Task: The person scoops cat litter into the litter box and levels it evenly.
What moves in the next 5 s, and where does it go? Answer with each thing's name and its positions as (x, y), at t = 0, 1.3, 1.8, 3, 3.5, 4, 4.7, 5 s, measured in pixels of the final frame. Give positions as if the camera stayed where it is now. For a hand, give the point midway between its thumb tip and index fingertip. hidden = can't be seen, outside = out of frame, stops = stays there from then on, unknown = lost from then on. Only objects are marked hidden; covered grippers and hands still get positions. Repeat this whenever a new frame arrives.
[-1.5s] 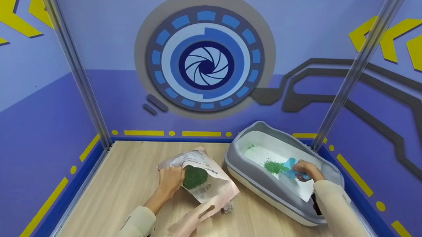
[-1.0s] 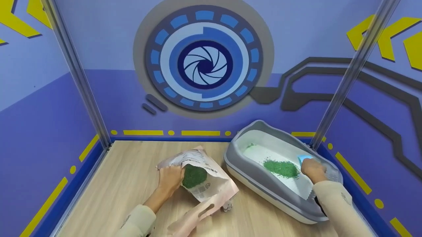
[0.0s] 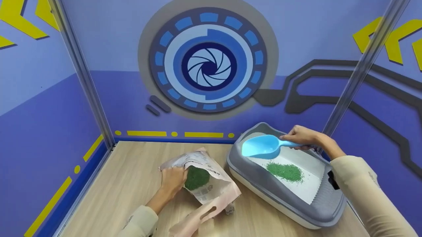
blue plastic scoop: (266, 146) (215, 185) (210, 183) (201, 177) (202, 176) (203, 177) (212, 191) (220, 194)
right hand: (287, 146) (225, 190) (219, 184) (201, 182) (206, 184) (208, 192) (230, 203) (241, 202)

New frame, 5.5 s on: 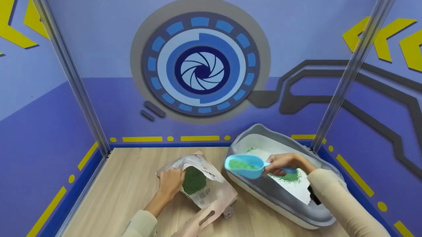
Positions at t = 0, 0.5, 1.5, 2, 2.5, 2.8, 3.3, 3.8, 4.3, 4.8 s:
blue plastic scoop: (249, 167) (276, 159) (292, 179) (307, 179) (308, 163) (285, 159) (253, 159) (233, 188) (216, 192) (207, 196)
right hand: (271, 175) (290, 170) (299, 186) (312, 183) (314, 173) (296, 168) (273, 163) (251, 182) (229, 199) (217, 198)

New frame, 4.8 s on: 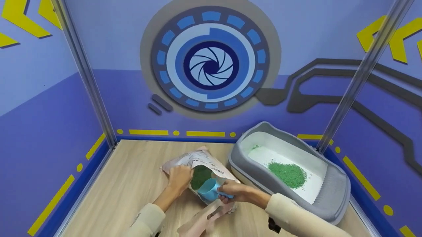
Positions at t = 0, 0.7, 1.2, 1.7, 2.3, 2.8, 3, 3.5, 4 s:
blue plastic scoop: (211, 190) (204, 177) (201, 179) (203, 178) (210, 188) (242, 182) (257, 166) (275, 153) (273, 158)
right hand: (221, 193) (209, 186) (201, 185) (206, 188) (226, 197) (265, 183) (280, 171) (288, 160) (282, 164)

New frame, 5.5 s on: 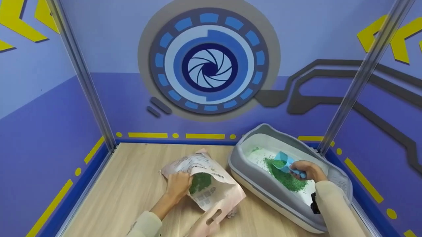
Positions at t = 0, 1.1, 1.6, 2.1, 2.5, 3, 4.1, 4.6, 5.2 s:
blue plastic scoop: (285, 163) hidden (286, 147) (260, 167) (243, 188) (220, 197) (198, 184) (201, 187) (210, 187)

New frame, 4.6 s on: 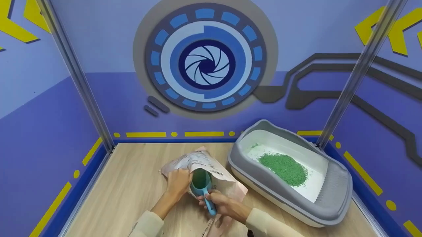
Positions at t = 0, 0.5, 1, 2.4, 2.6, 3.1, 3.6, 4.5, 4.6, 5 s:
blue plastic scoop: (202, 185) (211, 185) (214, 188) (296, 164) (301, 171) (291, 171) (273, 160) (280, 149) (280, 149) (284, 149)
right hand: (205, 197) (218, 198) (230, 204) (317, 173) (320, 178) (305, 177) (283, 166) (285, 154) (285, 154) (288, 156)

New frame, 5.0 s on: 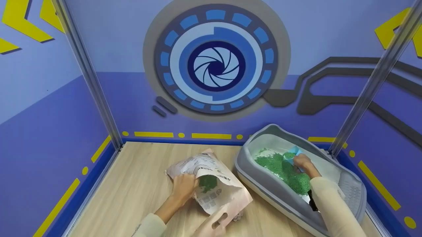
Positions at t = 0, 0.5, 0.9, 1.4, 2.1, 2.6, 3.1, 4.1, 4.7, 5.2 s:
blue plastic scoop: (293, 155) (302, 160) (311, 180) (325, 189) (326, 168) (281, 169) (250, 191) (214, 187) (206, 181) (208, 182)
right hand: (297, 164) (309, 165) (325, 182) (336, 189) (336, 177) (303, 174) (268, 189) (220, 192) (208, 185) (211, 190)

